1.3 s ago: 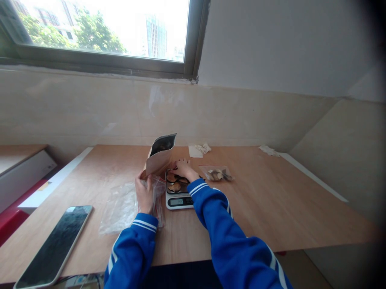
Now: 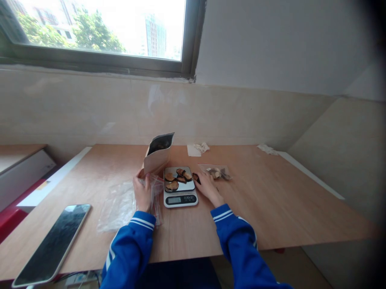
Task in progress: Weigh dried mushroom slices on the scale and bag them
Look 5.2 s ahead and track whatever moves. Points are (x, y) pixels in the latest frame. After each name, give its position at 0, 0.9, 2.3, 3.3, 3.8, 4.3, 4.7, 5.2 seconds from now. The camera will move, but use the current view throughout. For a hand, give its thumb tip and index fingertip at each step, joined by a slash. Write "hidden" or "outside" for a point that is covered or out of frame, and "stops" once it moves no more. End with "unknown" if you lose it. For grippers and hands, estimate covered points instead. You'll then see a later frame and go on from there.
brown paper pouch: (158, 155) (158, 155) (160, 157) (161, 169) (162, 169) (162, 168) (161, 167) (156, 155)
dried mushroom slice: (195, 177) (187, 185) stops
dried mushroom slice: hidden hidden hidden hidden hidden hidden (175, 168) (174, 149)
right hand: (196, 179)/(193, 174) (194, 186)/(187, 185) (203, 177)/(196, 170) unknown

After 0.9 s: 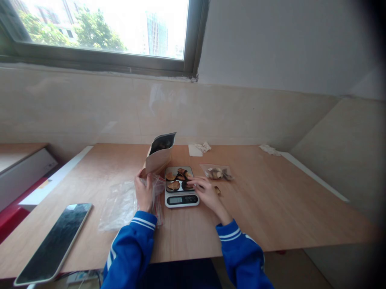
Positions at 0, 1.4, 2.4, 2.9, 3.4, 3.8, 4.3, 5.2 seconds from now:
brown paper pouch: (160, 154) (161, 156) (162, 169) (163, 168) (163, 168) (163, 167) (157, 154) (148, 147)
dried mushroom slice: hidden hidden hidden hidden hidden (177, 168) (175, 149) (171, 169)
left hand: (150, 175)/(143, 170) (151, 175)/(145, 169) (149, 179)/(146, 170) (149, 178)/(147, 170) (150, 179)/(148, 170) (150, 178)/(147, 170) (147, 175)/(143, 172) (139, 169)/(132, 168)
right hand: (196, 186)/(188, 185) (205, 178)/(198, 170) unknown

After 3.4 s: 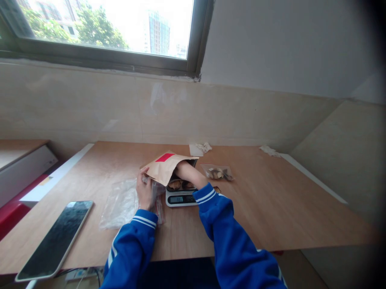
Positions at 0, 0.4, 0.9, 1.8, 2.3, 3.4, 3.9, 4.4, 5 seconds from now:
brown paper pouch: (165, 167) (164, 166) (158, 153) (150, 146) stops
dried mushroom slice: hidden (178, 167) (178, 148) (172, 168) (172, 173) (173, 168) stops
dried mushroom slice: hidden hidden hidden hidden hidden (212, 174) (216, 183) stops
left hand: (151, 177)/(149, 169) (151, 177)/(148, 169) (148, 174)/(144, 171) (141, 167)/(133, 166) (142, 174)/(148, 169) (134, 182)/(137, 176) unknown

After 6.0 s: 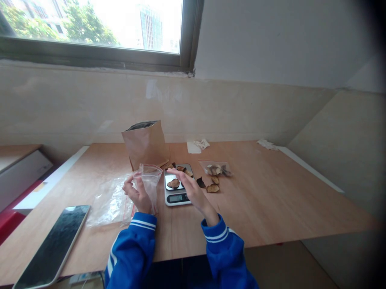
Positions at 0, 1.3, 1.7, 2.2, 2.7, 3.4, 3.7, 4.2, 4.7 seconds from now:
clear zip bag: (150, 181) (156, 182) (157, 183) (152, 182) (158, 183) stops
bunch of dried mushroom slices: (183, 170) (183, 170) (183, 170) (183, 170) (180, 173) (183, 167) (165, 163) (165, 168) (158, 176)
left hand: (139, 179)/(139, 175) (149, 180)/(148, 172) (149, 180)/(147, 173) (145, 180)/(144, 172) (151, 181)/(149, 173) (149, 181)/(149, 174) (152, 182)/(151, 174) (148, 182)/(147, 174) (145, 181)/(144, 174)
right hand: (183, 174)/(170, 173) (185, 175)/(186, 171) (180, 173)/(173, 170) (175, 180)/(173, 176) (179, 165)/(176, 160) (178, 163)/(175, 162) (159, 159)/(156, 157) (164, 163)/(159, 162) (170, 158)/(160, 163)

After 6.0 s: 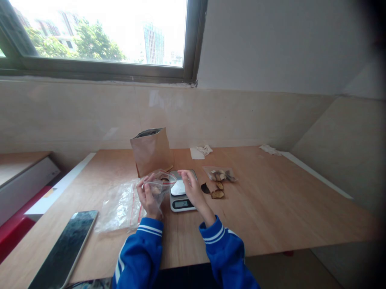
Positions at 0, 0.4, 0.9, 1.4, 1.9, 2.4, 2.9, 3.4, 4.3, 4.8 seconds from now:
clear zip bag: (160, 187) (170, 193) (183, 205) (183, 212) (187, 211) (186, 209) stops
left hand: (147, 185)/(148, 179) (164, 195)/(161, 181) (168, 189)/(173, 191) (173, 196)/(176, 195) (172, 194)/(174, 195) (169, 198)/(171, 194) (168, 197)/(167, 196) (169, 197)/(169, 196) (169, 198)/(170, 195) (167, 196)/(168, 192)
right hand: (184, 174)/(177, 173) (173, 192)/(176, 179) (198, 190)/(190, 190) (197, 197)/(189, 198) (203, 195)/(198, 199) (206, 195)/(199, 194) (206, 196)/(200, 192) stops

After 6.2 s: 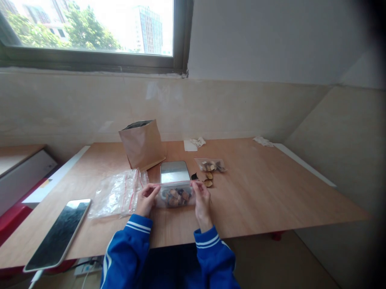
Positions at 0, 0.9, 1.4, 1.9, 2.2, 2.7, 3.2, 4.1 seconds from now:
left hand: (159, 187)/(158, 188) (161, 189)/(160, 189) (161, 189)/(162, 188) (164, 190)/(163, 190) (165, 190)/(164, 190) (167, 192)/(167, 190) (167, 192)/(166, 194) (171, 195)/(169, 194)
right hand: (194, 184)/(192, 185) (189, 185)/(188, 186) (189, 186)/(189, 185) (184, 188)/(182, 187) (184, 188)/(183, 189) (184, 189)/(180, 187) (181, 190)/(178, 191) (176, 193)/(177, 195)

